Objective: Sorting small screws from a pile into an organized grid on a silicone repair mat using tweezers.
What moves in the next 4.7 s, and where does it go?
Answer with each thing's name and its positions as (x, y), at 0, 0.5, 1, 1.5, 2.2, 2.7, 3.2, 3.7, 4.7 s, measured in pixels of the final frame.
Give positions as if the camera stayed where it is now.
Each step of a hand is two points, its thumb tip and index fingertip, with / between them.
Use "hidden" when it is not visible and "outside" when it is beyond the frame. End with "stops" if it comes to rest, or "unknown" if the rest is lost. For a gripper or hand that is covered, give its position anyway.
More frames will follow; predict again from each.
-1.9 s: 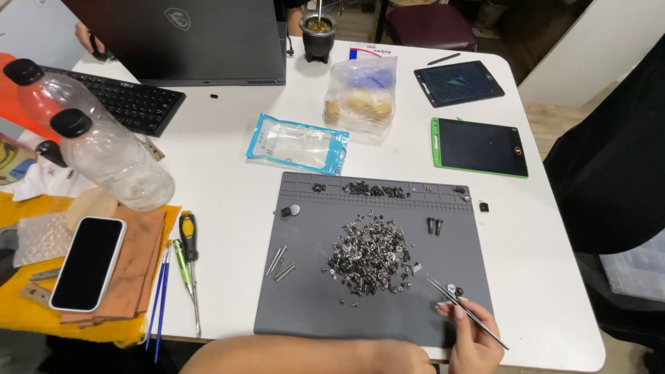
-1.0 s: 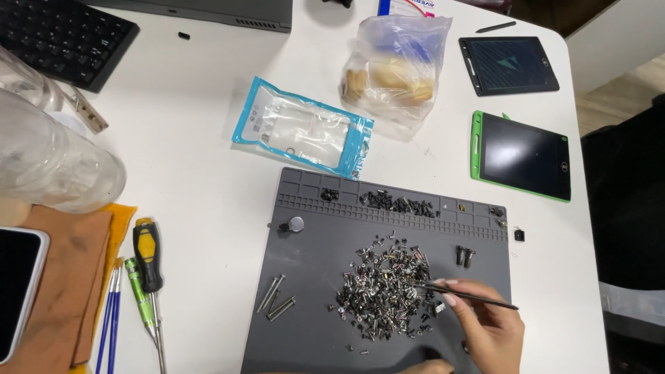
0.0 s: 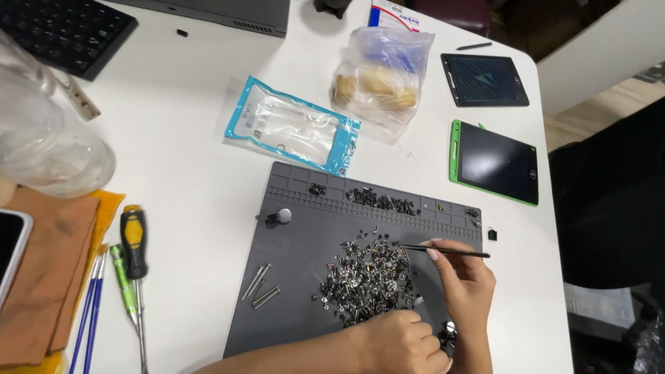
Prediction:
black metal tweezers: (445, 250) (447, 257) (448, 264) (535, 246) (491, 247) (397, 253) (479, 245) (500, 230) (407, 273)
left hand: (447, 355)/(424, 359) (431, 346)/(418, 359) (436, 340)/(419, 354) (445, 351)/(415, 359) (421, 354)/(408, 365) (428, 353)/(418, 363) (432, 359)/(421, 369) (429, 359)/(420, 370) (426, 372)/outside
right hand: (433, 253)/(436, 245) (435, 259)/(435, 252) (437, 264)/(432, 260) (521, 239)/(523, 239) (468, 244)/(470, 239) (378, 256)/(377, 251) (453, 241)/(458, 236) (492, 226)/(493, 223) (387, 279)/(386, 272)

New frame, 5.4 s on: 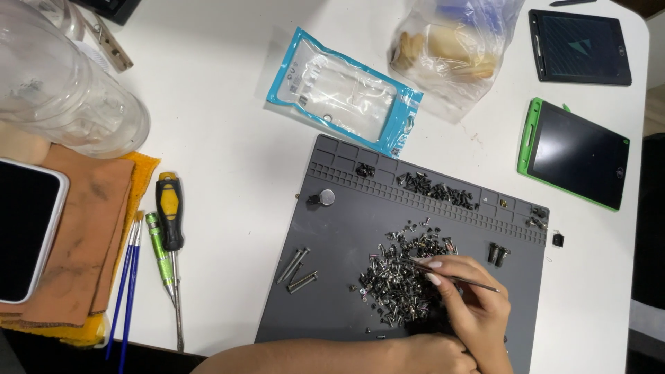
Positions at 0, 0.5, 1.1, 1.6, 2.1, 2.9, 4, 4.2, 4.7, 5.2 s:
black metal tweezers: (457, 277) (456, 292) (483, 285) (487, 271) (469, 274) (468, 274) (573, 224) (594, 243) (518, 256) (505, 261)
left hand: (470, 371)/outside (468, 372)/outside outside outside outside outside (448, 369)/(436, 371) (453, 372)/(439, 371) outside/(437, 373) outside/(452, 372)
right hand: (432, 275)/(431, 271) (434, 299)/(431, 296) (465, 293)/(460, 287) (465, 270)/(465, 267) (444, 269)/(449, 266) (445, 271)/(446, 266) (562, 215)/(563, 214) (570, 231)/(572, 231) (500, 257)/(502, 251) (483, 265)/(482, 257)

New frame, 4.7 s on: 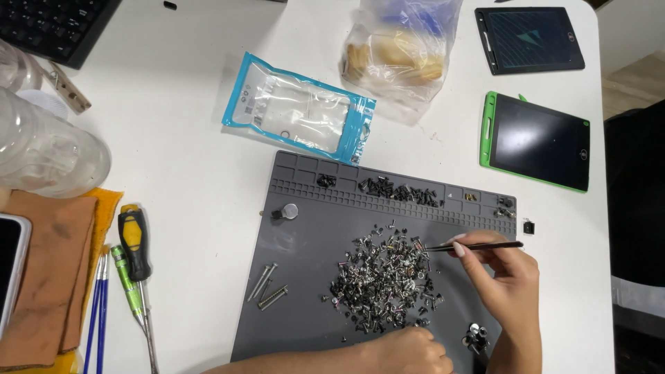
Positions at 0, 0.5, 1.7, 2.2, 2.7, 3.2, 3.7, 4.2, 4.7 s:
black metal tweezers: (475, 246) (463, 253) (526, 224) (514, 207) (446, 245) (440, 254) (429, 253) (525, 224) (519, 209)
left hand: outside/(423, 373) (444, 372)/(435, 369) (443, 368)/(433, 369) (444, 370)/(432, 369) outside/(431, 369) (443, 362)/(435, 364) (443, 359)/(434, 362) (442, 365)/(435, 366) (447, 367)/(434, 368)
right hand: (459, 249)/(460, 244) (442, 259)/(441, 251) (507, 214)/(508, 215) (503, 200)/(505, 199) (426, 250)/(430, 239) (421, 252)/(414, 248) (414, 252)/(404, 250) (517, 217)/(518, 215) (510, 203)/(510, 201)

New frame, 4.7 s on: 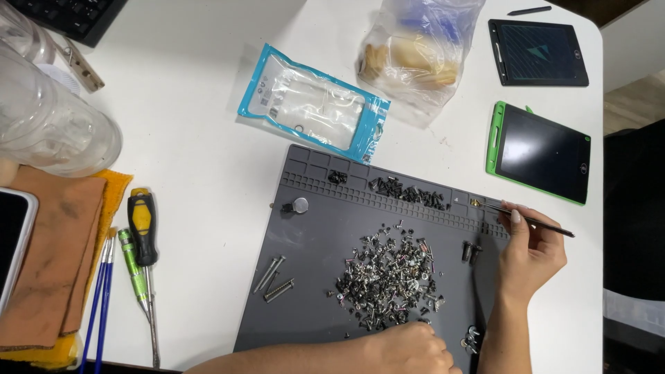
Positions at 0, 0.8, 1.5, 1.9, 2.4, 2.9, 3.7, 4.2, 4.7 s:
black metal tweezers: (528, 219) (527, 246) (482, 257) (471, 252) (474, 255) (482, 251) (339, 211) (396, 233) (524, 352)
small red screw: (424, 247) (424, 247) (424, 247) (424, 247) (424, 247) (430, 243) (311, 212) (302, 206) (302, 206)
left hand: (446, 371)/(433, 372) outside/(432, 373) outside outside outside/(432, 373) outside/(434, 373) (441, 358)/(430, 363) (444, 367)/(430, 372) outside
right hand: (519, 213)/(519, 211) (504, 242)/(509, 236) (463, 262)/(462, 257) (455, 255)/(454, 250) (458, 258)/(457, 255) (467, 253)/(468, 248) (331, 214)/(321, 211) (372, 240)/(371, 227) (510, 343)/(516, 336)

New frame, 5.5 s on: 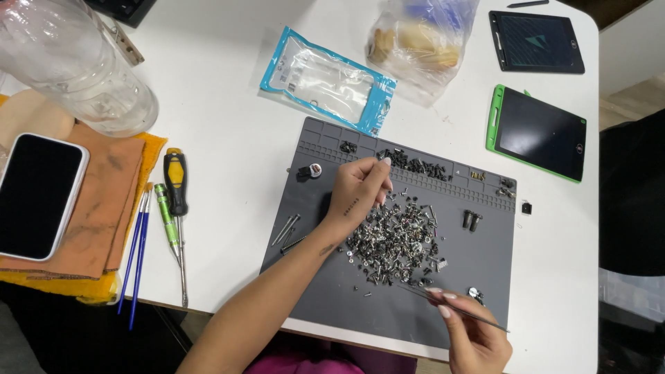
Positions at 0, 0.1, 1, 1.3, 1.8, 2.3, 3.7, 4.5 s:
black metal tweezers: (455, 308) (449, 294) (401, 232) (434, 164) (382, 138) (394, 213) (366, 124) (404, 218)
left hand: (388, 160)/(389, 191) (387, 159)/(388, 188) (347, 136)/(358, 162) (321, 127)/(334, 156) (312, 121)/(331, 148) (308, 120)/(327, 151) (300, 112)/(321, 140) (301, 114)/(321, 146)
right hand: (442, 307)/(447, 299) (426, 292)/(427, 286) (382, 239)/(380, 236) (414, 167)/(416, 164) (371, 140)/(372, 135) (383, 219)/(381, 212) (353, 127)/(353, 119) (384, 222)/(386, 215)

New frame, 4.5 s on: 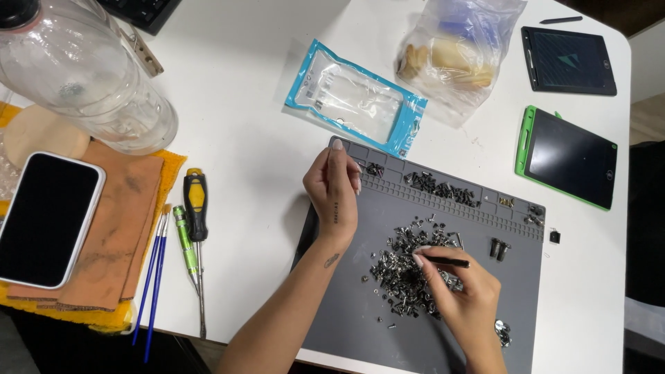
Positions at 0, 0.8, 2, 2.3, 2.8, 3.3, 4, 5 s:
black metal tweezers: (442, 260) (416, 166) (484, 304) (481, 297) (450, 205) (400, 157) (485, 310) (394, 151)
right hand: (419, 262)/(422, 255) (400, 166)/(403, 161) (468, 307)/(461, 299) (464, 299)/(458, 295) (428, 207)/(432, 201) (388, 159)/(388, 151) (470, 312)/(465, 307) (381, 153)/(381, 147)

